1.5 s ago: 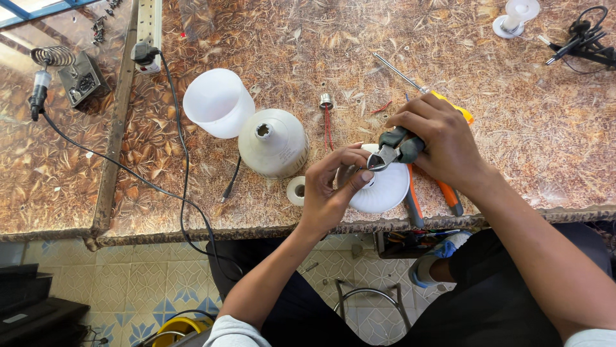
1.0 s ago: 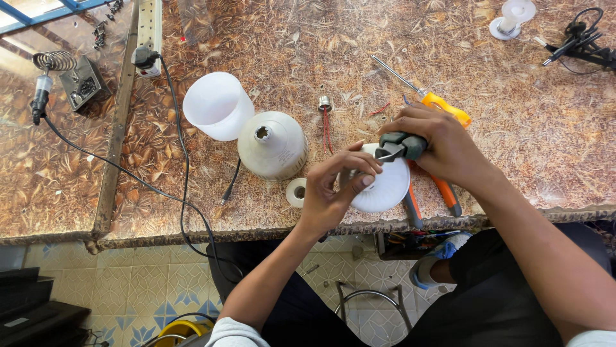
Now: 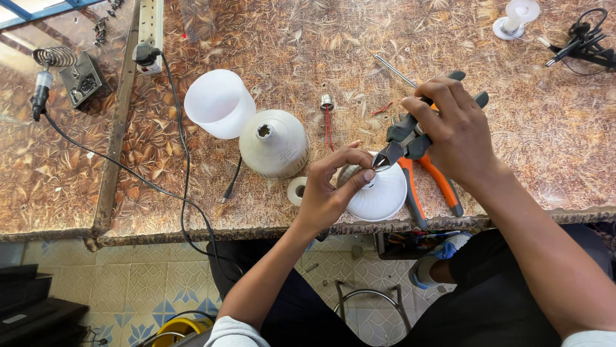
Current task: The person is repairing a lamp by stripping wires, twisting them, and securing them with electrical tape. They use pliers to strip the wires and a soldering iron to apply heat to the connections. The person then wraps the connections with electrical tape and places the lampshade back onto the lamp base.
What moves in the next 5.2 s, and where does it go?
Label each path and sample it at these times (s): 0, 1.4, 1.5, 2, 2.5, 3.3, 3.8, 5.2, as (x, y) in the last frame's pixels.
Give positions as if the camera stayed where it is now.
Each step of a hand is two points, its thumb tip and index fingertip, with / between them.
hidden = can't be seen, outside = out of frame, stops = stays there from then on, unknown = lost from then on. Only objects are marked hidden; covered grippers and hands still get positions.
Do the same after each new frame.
green-handled diagonal cutters: (408, 138) (404, 150) (405, 149) (402, 139) (400, 144) (405, 141) stops
white ribbed lamp housing: (376, 190) (384, 188) (385, 189) (367, 178) (365, 177) (368, 179) (367, 179) (373, 189)
right hand: (424, 111)/(402, 101) (424, 149)/(397, 140) (426, 150)/(398, 141) (418, 121)/(395, 106) (410, 120)/(396, 108) (420, 115)/(402, 101) (418, 116)/(400, 103) (427, 114)/(405, 102)

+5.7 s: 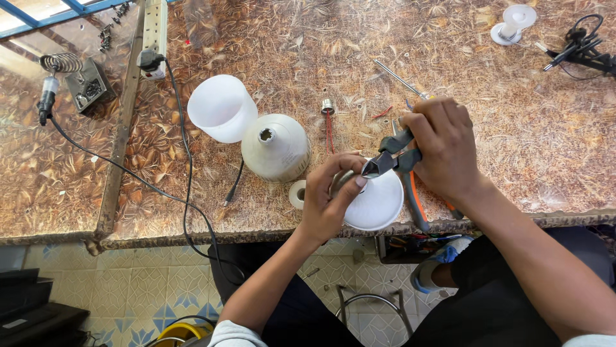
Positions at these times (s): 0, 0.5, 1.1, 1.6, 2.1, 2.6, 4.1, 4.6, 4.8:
green-handled diagonal cutters: (398, 152) (395, 157) (402, 143) (405, 135) (402, 137) stops
white ribbed lamp housing: (372, 197) (378, 197) (374, 195) (359, 175) stops
left hand: (363, 177)/(363, 172) (364, 178)/(365, 176) (363, 171)/(361, 170) (358, 161)/(360, 161) (359, 162)/(359, 162) (365, 165)/(361, 161) stops
right hand: (417, 128)/(404, 125) (401, 152)/(393, 142) (419, 131)/(402, 119) (425, 119)/(406, 109) (420, 122)/(402, 112) (422, 121)/(403, 111) (421, 122)/(403, 106) (419, 122)/(406, 111) (424, 120)/(405, 106)

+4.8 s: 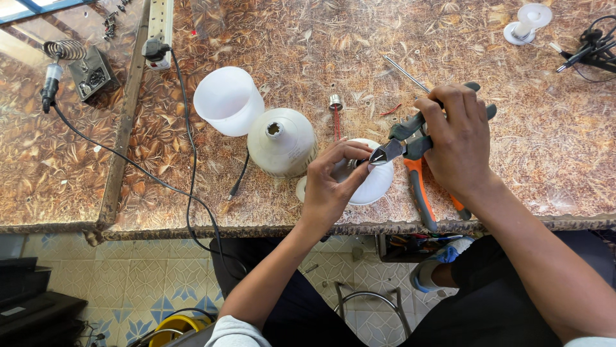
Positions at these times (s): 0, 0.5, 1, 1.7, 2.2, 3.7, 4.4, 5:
green-handled diagonal cutters: (411, 137) (410, 136) (409, 137) (410, 137) (409, 137) (407, 140) (404, 143) (451, 104)
left hand: (376, 163)/(373, 157) (376, 165)/(372, 157) (376, 164)/(369, 158) (377, 164)/(372, 159) (373, 161)/(371, 159) (380, 170)/(374, 160) (383, 171)/(379, 168) (377, 166)/(377, 167)
right hand: (435, 119)/(417, 104) (435, 121)/(414, 100) (435, 122)/(412, 106) (430, 123)/(414, 109) (428, 118)/(408, 94) (415, 122)/(415, 115) (412, 137)/(404, 126) (465, 107)/(465, 81)

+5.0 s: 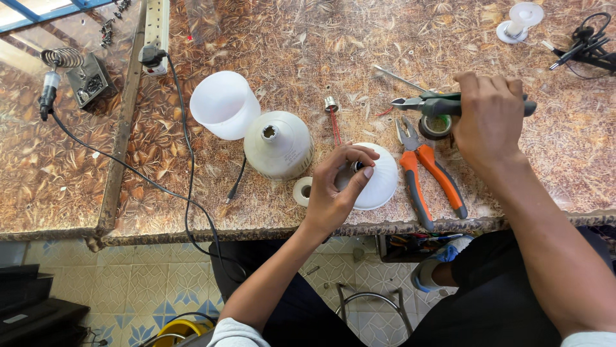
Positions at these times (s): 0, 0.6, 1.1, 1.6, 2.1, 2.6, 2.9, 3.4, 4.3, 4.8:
green-handled diagonal cutters: (445, 104) (449, 96) (477, 73) stops
small thin metal blade: hidden hidden hidden hidden (480, 217) (483, 220) (405, 154) (396, 155) (388, 164) (388, 164)
right hand: (459, 106)/(459, 81) (435, 118)/(458, 69) (468, 147)/(461, 140) (481, 165)/(453, 149) (482, 232)/(480, 214) (482, 223)/(493, 233) (408, 157)/(414, 152) (404, 156)/(396, 142) (397, 163)/(391, 158) (396, 164)/(392, 159)

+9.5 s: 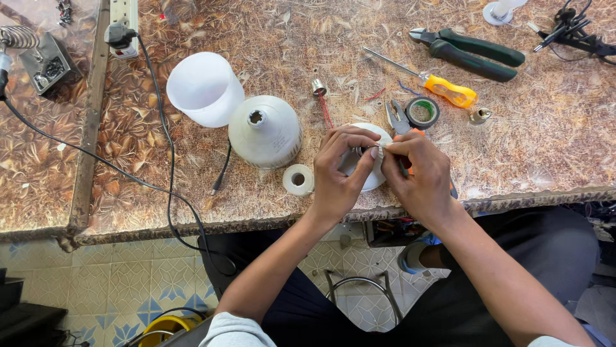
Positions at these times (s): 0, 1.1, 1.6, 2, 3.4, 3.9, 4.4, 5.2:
white ribbed lamp housing: (364, 156) (364, 156) (367, 156) (366, 156) (366, 156) (367, 157) (369, 157) (372, 173)
left hand: (375, 147)/(375, 146) (375, 146)/(376, 146) (377, 147)/(376, 147) (375, 147)/(375, 146) (374, 147)/(374, 146) (375, 148)/(376, 147) (368, 148)/(370, 140) (253, 149)/(246, 130)
right hand: (389, 147)/(389, 146) (389, 149)/(389, 146) (398, 149)/(385, 134) (381, 147)/(374, 140) (380, 147)/(374, 140) (385, 140)/(381, 137) (433, 111)/(433, 116) (465, 115)/(455, 114)

